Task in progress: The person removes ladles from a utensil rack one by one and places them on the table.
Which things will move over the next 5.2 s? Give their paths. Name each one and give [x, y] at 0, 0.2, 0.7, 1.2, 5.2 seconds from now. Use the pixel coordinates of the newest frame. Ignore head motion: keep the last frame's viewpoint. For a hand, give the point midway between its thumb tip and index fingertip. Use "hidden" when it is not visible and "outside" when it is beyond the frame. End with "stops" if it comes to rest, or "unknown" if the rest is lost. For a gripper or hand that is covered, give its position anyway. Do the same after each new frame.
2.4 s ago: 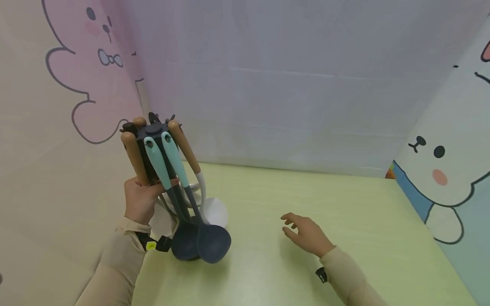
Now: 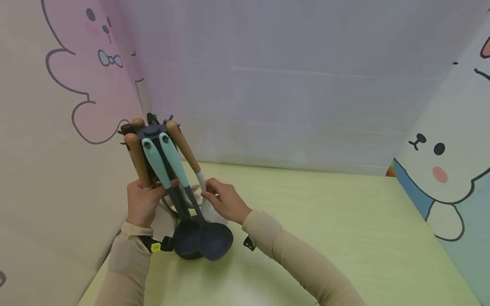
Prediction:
white ladle with wooden handle: [200, 175] [205, 171] [224, 161] [267, 152] [385, 216]
right hand: [200, 192] [205, 189] [221, 179] [263, 170] [376, 199]

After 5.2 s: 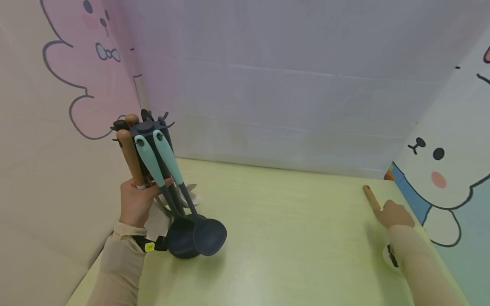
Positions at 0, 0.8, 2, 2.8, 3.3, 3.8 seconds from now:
dark ladle with mint handle: [185, 191] [185, 191] [184, 191] [189, 190] [197, 189] [213, 179]
right hand: [373, 202] [264, 174] [189, 214] [195, 212] [203, 211] [219, 201]

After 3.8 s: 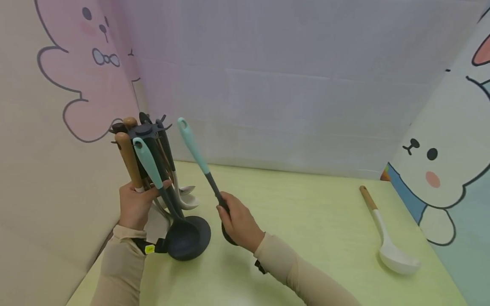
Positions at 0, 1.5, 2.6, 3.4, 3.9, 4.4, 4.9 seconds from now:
dark ladle with mint handle: [211, 180] [347, 187] hidden [353, 218] stops
left hand: [163, 180] [163, 180] [163, 180] [163, 180] [163, 180] [144, 177] [156, 172]
right hand: [217, 203] [345, 203] unknown

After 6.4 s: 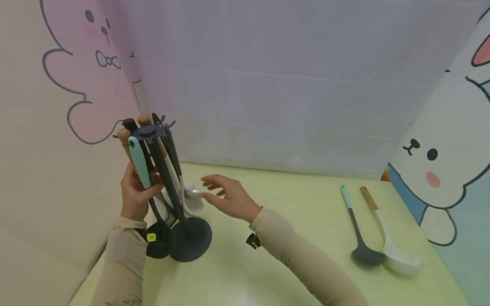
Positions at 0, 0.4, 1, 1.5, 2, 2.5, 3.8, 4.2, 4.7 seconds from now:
small white ladle with gray handle: [181, 176] [178, 173] [179, 172] [180, 171] [185, 170] [188, 170] [243, 158] [288, 157] [314, 174]
right hand: [201, 188] [178, 169] [175, 170] [176, 170] [180, 169] [185, 170] [235, 155] [281, 155] [310, 171]

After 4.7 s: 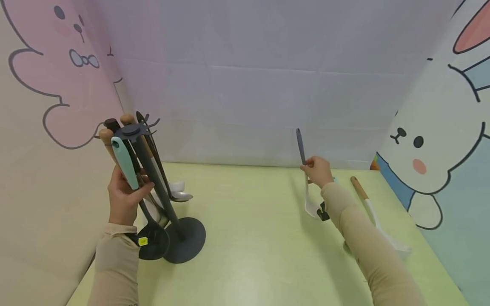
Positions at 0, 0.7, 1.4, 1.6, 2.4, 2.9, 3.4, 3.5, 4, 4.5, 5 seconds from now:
small white ladle with gray handle: [305, 172] [318, 206] [323, 211] stops
left hand: [143, 173] [143, 174] [143, 173] [144, 173] [140, 163] [139, 160] [138, 163] [138, 163] [141, 166] [142, 166] [144, 164]
right hand: [301, 166] [315, 201] [322, 204] [321, 205] [319, 191] [275, 177] [236, 185] [226, 189] [175, 190] [164, 185] [163, 193]

